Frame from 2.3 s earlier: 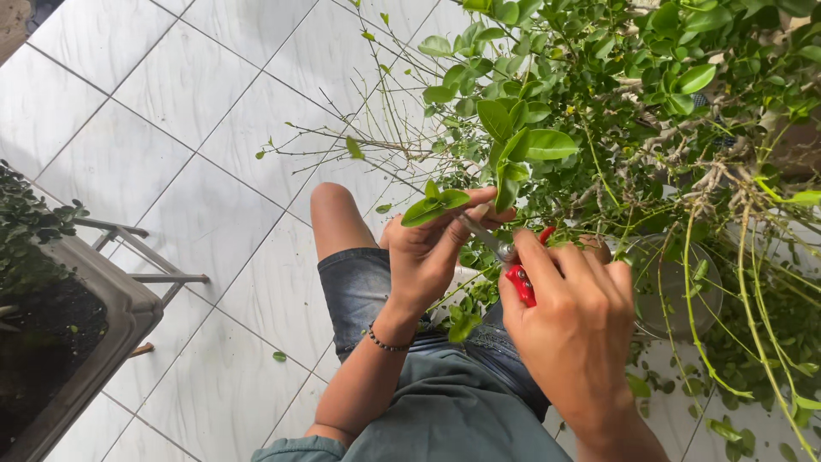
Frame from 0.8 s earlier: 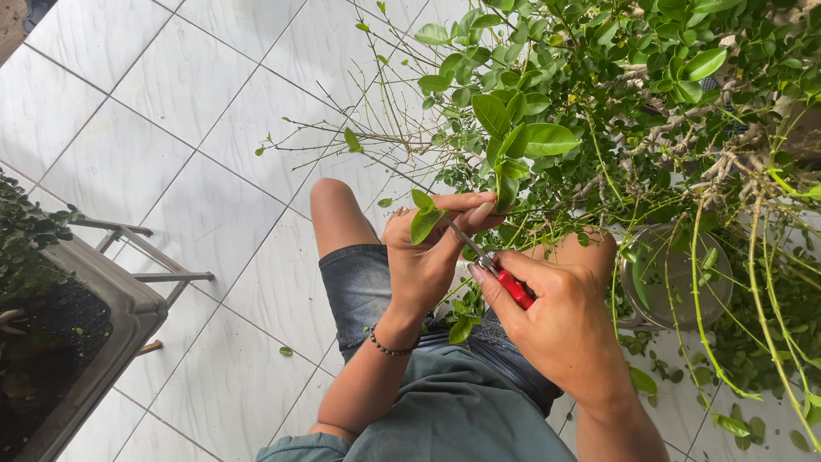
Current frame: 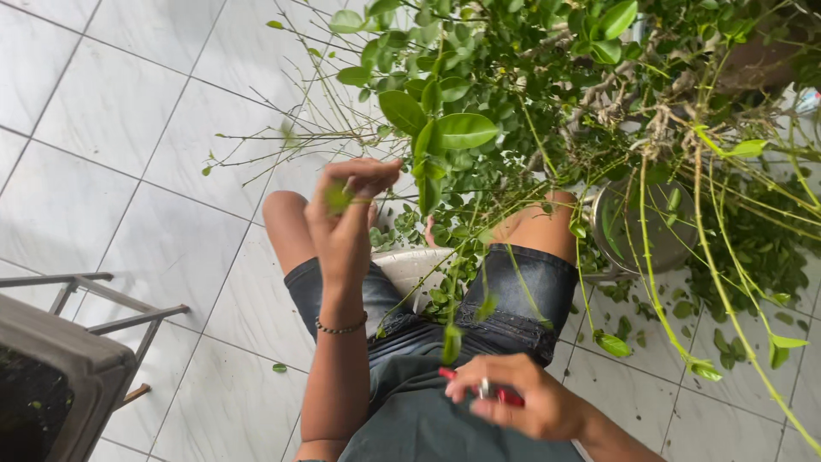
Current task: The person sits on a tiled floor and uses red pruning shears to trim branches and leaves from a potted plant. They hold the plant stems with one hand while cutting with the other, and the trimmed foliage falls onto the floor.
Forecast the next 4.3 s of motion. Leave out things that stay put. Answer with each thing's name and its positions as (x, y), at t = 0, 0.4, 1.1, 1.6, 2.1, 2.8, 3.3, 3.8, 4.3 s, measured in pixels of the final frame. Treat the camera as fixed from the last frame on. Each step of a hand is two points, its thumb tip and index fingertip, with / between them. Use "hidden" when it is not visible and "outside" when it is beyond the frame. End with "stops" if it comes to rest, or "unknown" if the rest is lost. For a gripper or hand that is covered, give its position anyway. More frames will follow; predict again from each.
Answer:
red pruning shears: (480, 388) (521, 295) (511, 262) (513, 257) (512, 260) (506, 256) (509, 261) stops
left hand: (372, 189)/(372, 176) (489, 207)/(475, 171) (483, 190)/(483, 176) (482, 189)/(480, 175) (478, 192)/(478, 173) (472, 200)/(473, 181) (468, 194)/(468, 179) (474, 193)/(473, 176) (481, 194)/(480, 175)
right hand: (473, 399)/(453, 385) (531, 284)/(503, 294) (520, 247)/(498, 265) (513, 239)/(507, 267) (513, 241)/(500, 265) (512, 231)/(495, 257) (515, 241)/(493, 261) (515, 239)/(491, 260) (515, 244)/(497, 267)

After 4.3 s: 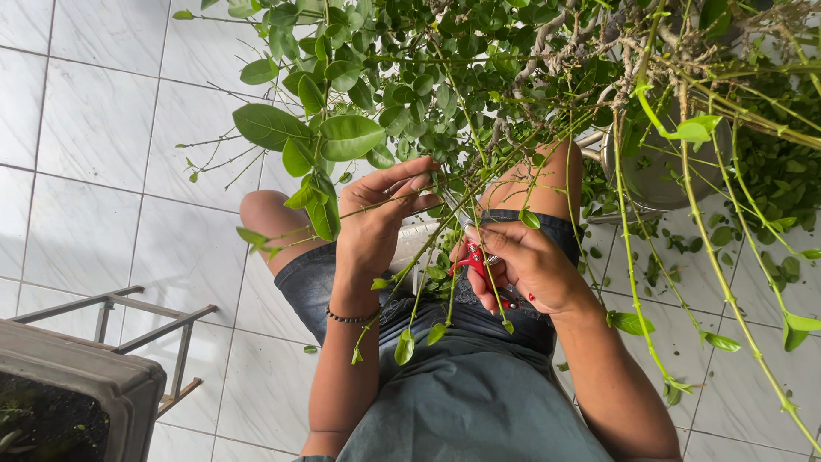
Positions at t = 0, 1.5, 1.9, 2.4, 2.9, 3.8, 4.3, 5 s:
red pruning shears: (476, 253) (478, 250) (478, 252) (478, 254) (482, 251) (472, 238) (459, 232) (465, 232)
left hand: (426, 181)/(425, 157) (438, 192)/(433, 165) (437, 191)/(433, 166) (436, 193)/(426, 161) (436, 193)/(428, 163) (443, 152)/(435, 134) (439, 191)/(439, 177) (416, 162)/(420, 143)
right hand: (475, 231)/(461, 258) (474, 233)/(480, 272) (474, 231)/(474, 268) (484, 231)/(461, 262) (491, 222)/(462, 256) (481, 222)/(459, 246) (468, 218)/(443, 235) (472, 216)/(447, 237)

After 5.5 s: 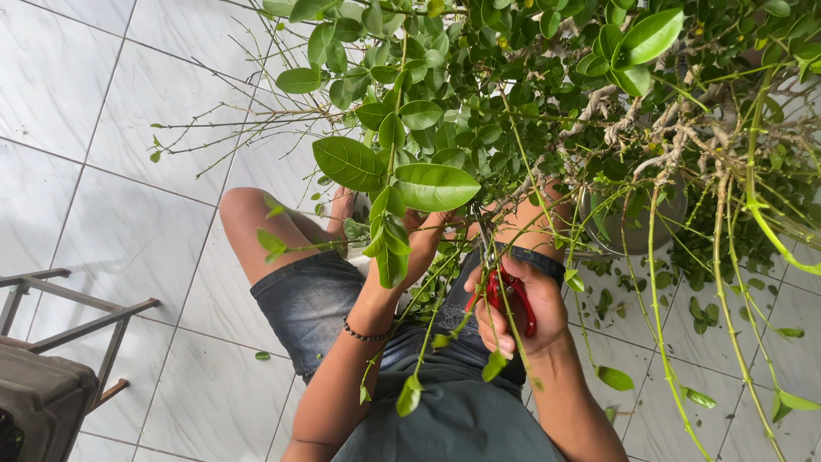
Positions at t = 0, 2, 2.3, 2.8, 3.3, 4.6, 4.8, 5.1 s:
red pruning shears: (495, 278) (487, 270) (482, 272) (478, 275) (478, 275) (476, 282) stops
left hand: (449, 201)/(437, 175) (445, 222)/(450, 211) (450, 206)/(446, 196) (458, 204)/(449, 189) (452, 208)/(453, 194) (460, 209)/(457, 181) (466, 215)/(458, 174) (453, 203)/(459, 184)
right hand: (512, 259)/(468, 288) (503, 256)/(473, 291) (493, 259)/(456, 291) (491, 259)/(448, 287) (492, 259)/(449, 287) (493, 262)/(450, 295) (494, 265)/(455, 296) (492, 265)/(446, 292)

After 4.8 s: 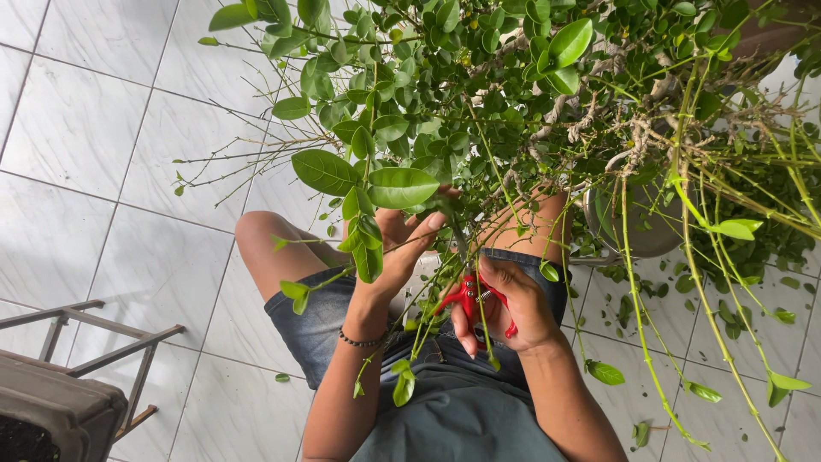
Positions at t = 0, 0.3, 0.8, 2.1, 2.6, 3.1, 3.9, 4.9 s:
red pruning shears: (468, 281) (465, 280) (463, 282) (469, 281) (481, 367) (531, 312) (471, 270) (474, 279)
left hand: (451, 218)/(442, 181) (438, 207)/(444, 190) (437, 213)/(439, 204) (440, 226)/(442, 211) (428, 212)/(414, 191) (433, 212)/(401, 196) (426, 208)/(424, 187) (427, 210)/(432, 183)
right hand: (482, 263)/(447, 296) (479, 263)/(438, 292) (479, 261)/(439, 292) (482, 262)/(447, 300) (494, 362)/(481, 373) (563, 316)/(498, 305) (487, 244)/(442, 282) (485, 255)/(447, 289)

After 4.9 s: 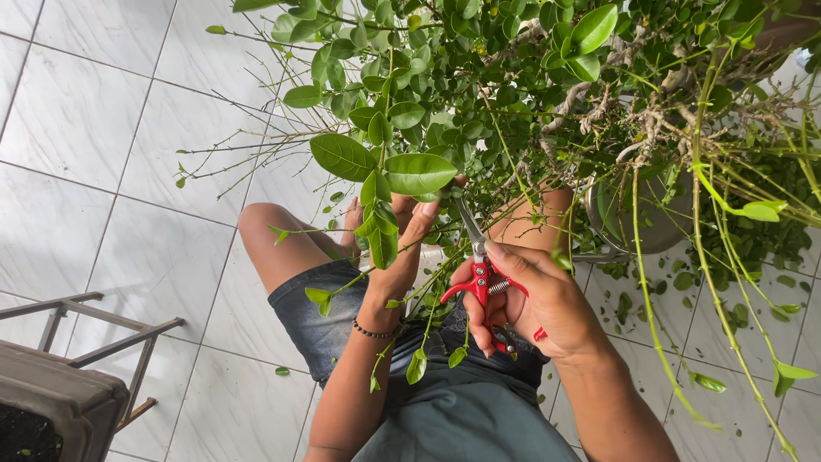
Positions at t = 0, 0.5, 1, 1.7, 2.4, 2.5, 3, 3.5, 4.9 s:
red pruning shears: (481, 271) (478, 273) (485, 278) (481, 281) (481, 275) (479, 274) (475, 277) (481, 283) (483, 331)
left hand: (434, 201)/(439, 175) (438, 201)/(444, 178) (438, 204)/(445, 185) (446, 212)/(453, 192) (445, 205)/(446, 174) (447, 204)/(449, 174) (449, 196)/(451, 169) (430, 196)/(431, 167) (435, 207)/(414, 178)
right hand: (492, 247)/(454, 281) (488, 251)/(456, 277) (498, 251)/(460, 281) (496, 257)/(459, 284) (487, 253)/(461, 275) (485, 254)/(460, 275) (478, 258)/(456, 280) (489, 273)/(460, 290) (498, 320)/(463, 335)

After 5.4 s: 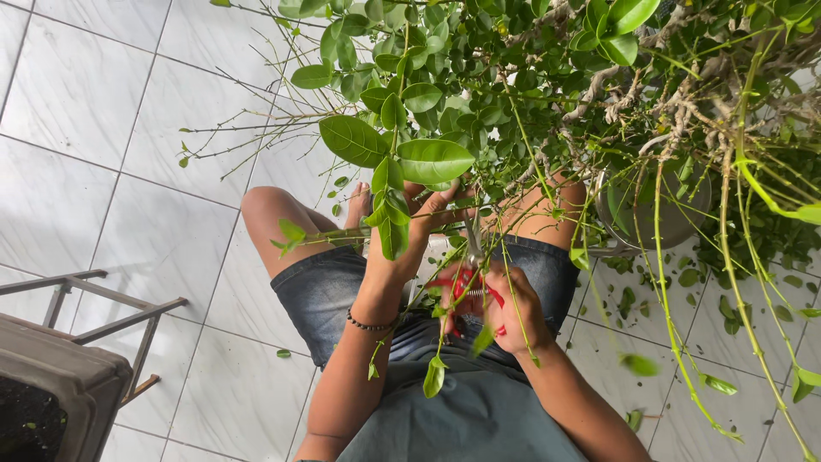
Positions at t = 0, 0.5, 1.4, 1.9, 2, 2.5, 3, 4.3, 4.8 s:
red pruning shears: (470, 273) (460, 258) (461, 260) (463, 258) (463, 258) (469, 261) (467, 257) stops
right hand: (483, 268)/(439, 274) (468, 241)/(447, 262) (469, 243)/(438, 261) (471, 240)/(440, 261) (471, 239)/(441, 261) (477, 240)/(447, 265) (472, 235)/(453, 263) stops

